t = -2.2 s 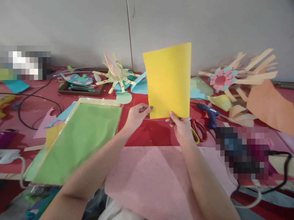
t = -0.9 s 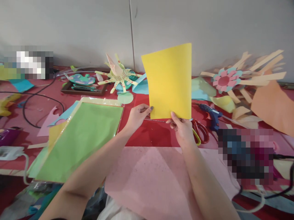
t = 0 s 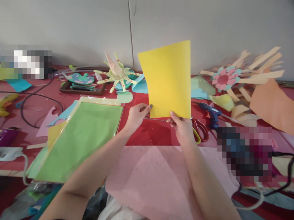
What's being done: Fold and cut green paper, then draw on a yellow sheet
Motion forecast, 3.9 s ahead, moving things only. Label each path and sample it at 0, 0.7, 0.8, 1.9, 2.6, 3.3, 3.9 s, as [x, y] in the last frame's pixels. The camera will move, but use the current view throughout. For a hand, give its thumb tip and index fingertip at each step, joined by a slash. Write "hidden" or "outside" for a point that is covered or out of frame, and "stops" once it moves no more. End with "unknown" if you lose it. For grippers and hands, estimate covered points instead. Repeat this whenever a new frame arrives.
yellow paper sheet: [167, 81] [169, 80] [169, 80] [169, 80] [172, 79] stops

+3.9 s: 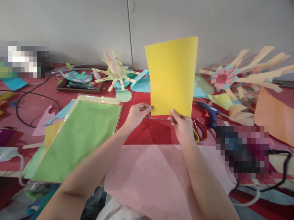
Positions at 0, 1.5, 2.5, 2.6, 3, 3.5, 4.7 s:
yellow paper sheet: [172, 77] [181, 81] [172, 83] [174, 80] [170, 83] [174, 88] [172, 100]
left hand: [154, 106]/[152, 110] [158, 110]/[155, 112] [159, 111]/[159, 116] [159, 111]/[158, 115] [157, 109]/[156, 114] [156, 110]/[153, 116] [153, 115]/[149, 120]
right hand: [171, 110]/[173, 109] [166, 112]/[170, 120] [173, 109]/[171, 112] [180, 107]/[178, 108] [184, 109]/[184, 112] [184, 115]/[182, 120] [176, 119]/[172, 115]

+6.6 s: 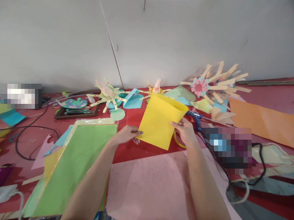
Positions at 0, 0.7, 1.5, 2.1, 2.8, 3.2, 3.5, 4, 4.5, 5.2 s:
yellow paper sheet: [161, 121] [161, 122] [163, 123] [162, 123] [157, 112] [156, 109] [145, 96] [159, 107] [150, 102] [157, 110]
left hand: [143, 133]/[140, 137] [144, 134]/[139, 138] [147, 135]/[140, 139] [146, 135]/[140, 139] [146, 127]/[141, 134] [145, 126]/[141, 132] [142, 121]/[141, 127] [153, 129]/[153, 134] [147, 125]/[147, 130] [146, 127]/[143, 132]
right hand: [170, 122]/[172, 116] [165, 127]/[164, 119] [181, 115]/[180, 116] [183, 115]/[183, 110] [167, 120]/[162, 121] [171, 118]/[168, 120] [177, 121]/[164, 118] [153, 125]/[144, 134] [175, 117]/[168, 111] [173, 123]/[167, 114]

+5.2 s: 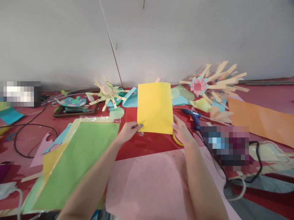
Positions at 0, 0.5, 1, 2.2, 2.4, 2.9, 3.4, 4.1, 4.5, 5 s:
yellow paper sheet: [155, 108] [161, 114] [161, 113] [163, 118] [164, 118] [163, 118] [162, 123] [161, 124] [162, 124] [164, 117]
left hand: [144, 125]/[142, 131] [147, 129]/[144, 134] [147, 129]/[144, 134] [147, 132]/[144, 136] [147, 132]/[143, 137] [147, 132]/[143, 137] [148, 134]/[141, 138] [147, 135]/[141, 139] [147, 135]/[140, 139] [147, 130]/[143, 135]
right hand: [171, 121]/[166, 112] [162, 125]/[164, 116] [168, 118]/[168, 114] [175, 115]/[175, 114] [184, 113]/[180, 115] [171, 120]/[167, 116] [177, 114]/[178, 112] [175, 115]/[173, 113] [181, 113]/[182, 111] [193, 112]/[189, 109]

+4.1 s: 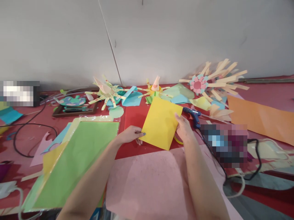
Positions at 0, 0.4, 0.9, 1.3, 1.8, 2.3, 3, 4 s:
yellow paper sheet: [161, 123] [162, 122] [164, 115] [161, 118] [162, 128] [162, 129] [160, 128] [144, 106]
left hand: [147, 134]/[140, 138] [147, 133]/[140, 137] [146, 128]/[142, 134] [146, 130]/[142, 135] [147, 136]/[142, 141] [147, 137]/[142, 142] [144, 135]/[140, 140] [136, 123]/[135, 128]
right hand: [175, 113]/[173, 111] [181, 112]/[182, 110] [192, 110]/[189, 107] [181, 114]/[169, 112] [173, 115]/[174, 112] [181, 112]/[181, 110] [184, 111]/[178, 110] [158, 120]/[156, 120]

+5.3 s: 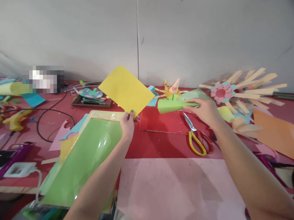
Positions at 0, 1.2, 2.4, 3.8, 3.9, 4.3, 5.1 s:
yellow paper sheet: [126, 91] [167, 110] [167, 131] [165, 144] stops
green paper cone: [173, 106] [158, 92] stops
left hand: [133, 111]/[134, 114] [156, 126]/[153, 132] [157, 128]/[157, 129] [152, 122]/[151, 125] [152, 122]/[151, 125] [151, 121]/[150, 124] [151, 121]/[149, 125]
right hand: [184, 107]/[184, 102] [188, 120]/[177, 117] [180, 123]/[176, 122] [175, 126]/[176, 131] stops

